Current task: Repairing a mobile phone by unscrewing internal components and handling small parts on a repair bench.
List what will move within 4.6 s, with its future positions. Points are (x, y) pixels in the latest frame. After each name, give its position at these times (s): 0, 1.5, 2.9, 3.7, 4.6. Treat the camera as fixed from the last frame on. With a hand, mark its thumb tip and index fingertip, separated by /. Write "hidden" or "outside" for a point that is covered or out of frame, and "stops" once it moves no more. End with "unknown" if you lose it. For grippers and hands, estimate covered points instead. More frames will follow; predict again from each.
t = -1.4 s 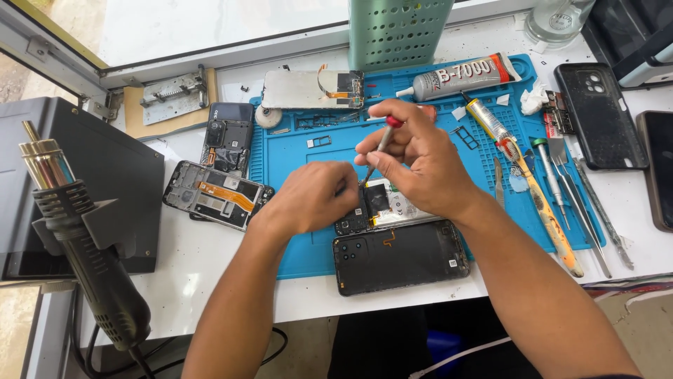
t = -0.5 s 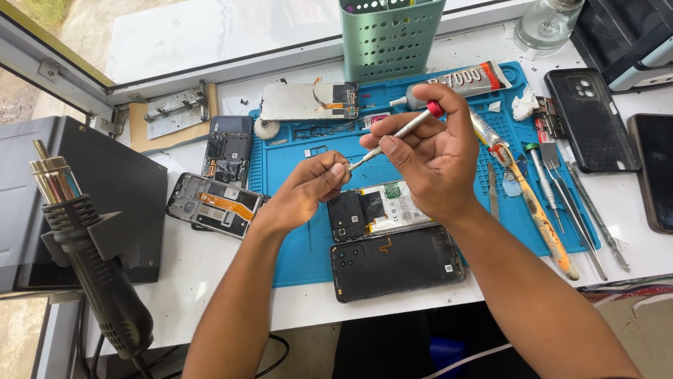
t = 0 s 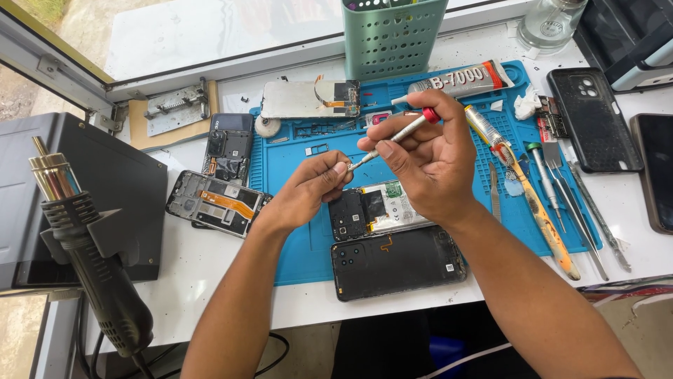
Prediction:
silver precision screwdriver with red cap: (395, 138) (363, 166) (358, 171) (380, 148) (398, 133)
left hand: (345, 164)/(345, 182) (324, 144)/(341, 159) (321, 146)/(341, 157) (345, 173)/(351, 173) (356, 179)/(359, 177)
right hand: (381, 147)/(406, 105) (355, 187)/(343, 149) (355, 189)/(335, 148) (365, 158)/(370, 106) (379, 137)/(405, 92)

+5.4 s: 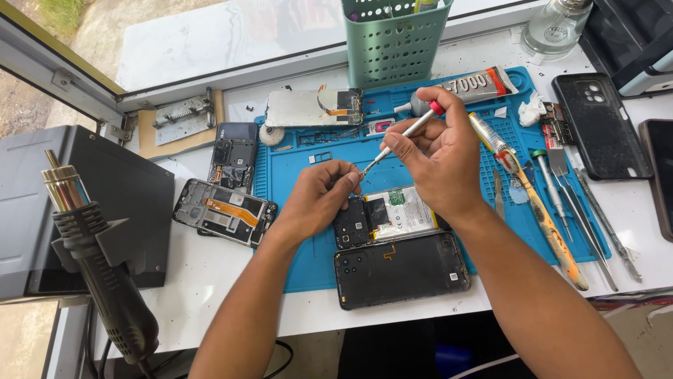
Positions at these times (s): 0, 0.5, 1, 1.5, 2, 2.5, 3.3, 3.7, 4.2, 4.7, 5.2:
silver precision screwdriver with red cap: (403, 137) (396, 141) (394, 141) (391, 147) (367, 166) (355, 175) (327, 176) (329, 173) (332, 182) (335, 179) (341, 176)
left hand: (352, 176)/(361, 183) (350, 174)/(358, 184) (349, 183)/(358, 185) (341, 172)/(356, 179) (318, 157)/(333, 159) (322, 160)/(336, 161) (302, 151)/(313, 149) (304, 153)/(314, 152) (307, 154)/(319, 153) (310, 155)/(322, 154) (312, 156)/(324, 158)
right hand: (389, 137)/(419, 94) (381, 147)/(407, 100) (380, 147)/(403, 101) (377, 152)/(395, 107) (356, 174)/(366, 131) (345, 183)/(346, 146) (323, 189)/(308, 148) (324, 188)/(307, 147) (324, 195)/(312, 161) (317, 197)/(316, 158) (338, 185)/(329, 153)

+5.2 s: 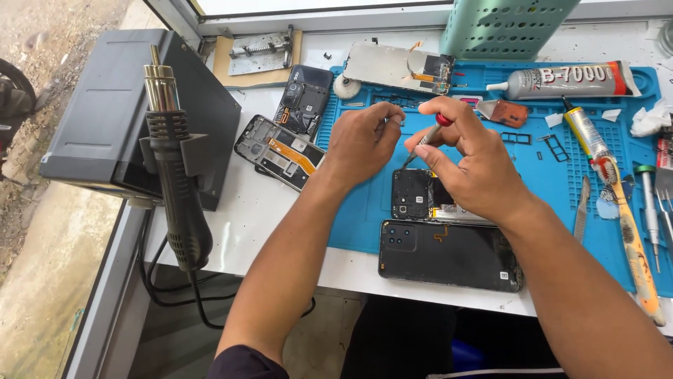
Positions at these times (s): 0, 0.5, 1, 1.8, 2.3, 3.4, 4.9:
silver precision screwdriver with red cap: (425, 140) (426, 140) (422, 140) (459, 117) (473, 109) (485, 102) (484, 102)
left hand: (391, 114)/(403, 120) (395, 119)/(405, 125) (397, 117)/(406, 126) (417, 133)/(425, 140) (415, 143)/(420, 142) (417, 131)/(423, 139) (418, 130)/(421, 141)
right hand: (418, 150)/(420, 112) (409, 149)/(422, 113) (407, 150)/(416, 111) (440, 124)/(473, 77) (452, 116)/(492, 68) (467, 104)/(511, 60) (464, 109)/(506, 67)

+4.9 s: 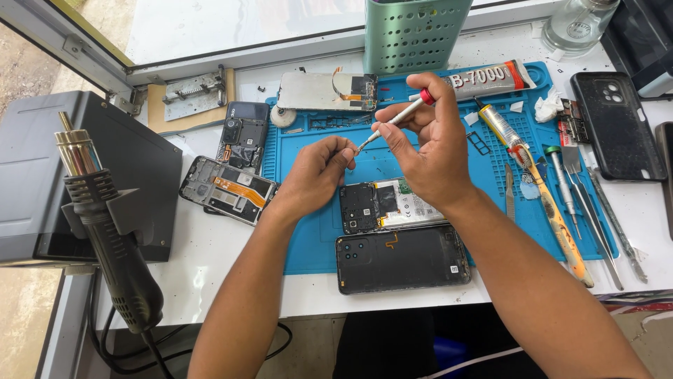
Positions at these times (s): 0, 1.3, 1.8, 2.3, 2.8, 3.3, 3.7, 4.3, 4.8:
silver precision screwdriver with red cap: (396, 119) (363, 161) (351, 178) (339, 190) (349, 180) (349, 175) (345, 179) (345, 181) (395, 123)
left hand: (351, 149)/(358, 159) (320, 130)/(330, 126) (320, 131)/(330, 125) (318, 130)/(331, 124) (320, 134)/(333, 127) (325, 135)/(335, 128) (322, 134)/(334, 127) (323, 136)/(334, 128) (346, 151)/(357, 156)
right hand: (381, 127)/(406, 86) (355, 183)/(346, 138) (347, 197)/(331, 153) (335, 199)/(315, 163) (329, 196)/(329, 152) (346, 188)/(326, 148) (339, 194)/(322, 147) (332, 200)/(317, 151) (384, 132)/(401, 79)

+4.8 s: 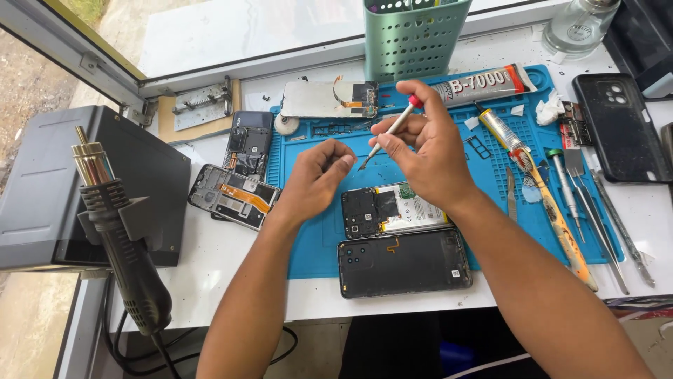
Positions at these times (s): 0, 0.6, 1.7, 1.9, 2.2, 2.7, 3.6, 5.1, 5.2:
silver precision screwdriver with red cap: (392, 130) (401, 123) (406, 117) (400, 121) (399, 123) (361, 162) (352, 172) stops
left hand: (347, 157)/(357, 162) (361, 163)/(362, 156) (353, 151)/(359, 162) (352, 151)/(358, 161) (356, 159)/(356, 164) (319, 139)/(343, 144) stops
right hand: (382, 138)/(397, 87) (389, 127)/(413, 81) (397, 119)/(427, 76) (388, 129)/(418, 78) (384, 131)/(412, 82) (353, 179)/(345, 131) (340, 186)/(329, 145) stops

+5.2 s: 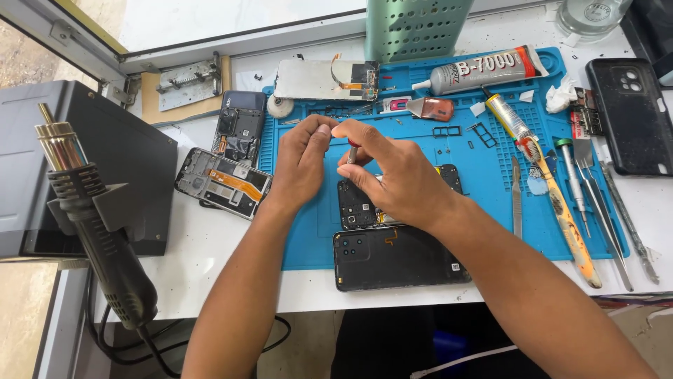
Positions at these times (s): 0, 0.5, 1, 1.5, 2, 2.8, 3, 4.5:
silver precision screwdriver with red cap: (352, 156) (396, 115) (398, 114) (403, 110) (404, 109) (371, 158) (353, 176) (349, 187)
left hand: (319, 123)/(346, 128) (352, 151)/(358, 149) (357, 150)/(361, 147) (347, 143)/(356, 157) (346, 137)/(351, 158) (329, 126)/(347, 139) (326, 126)/(345, 135) (334, 129)/(350, 140)
right hand: (341, 170)/(330, 126) (382, 119)/(403, 73) (386, 114)/(409, 69) (392, 107)/(420, 63) (392, 109)/(420, 66) (355, 172)/(355, 115) (344, 198)/(327, 148) (327, 215)/(323, 163)

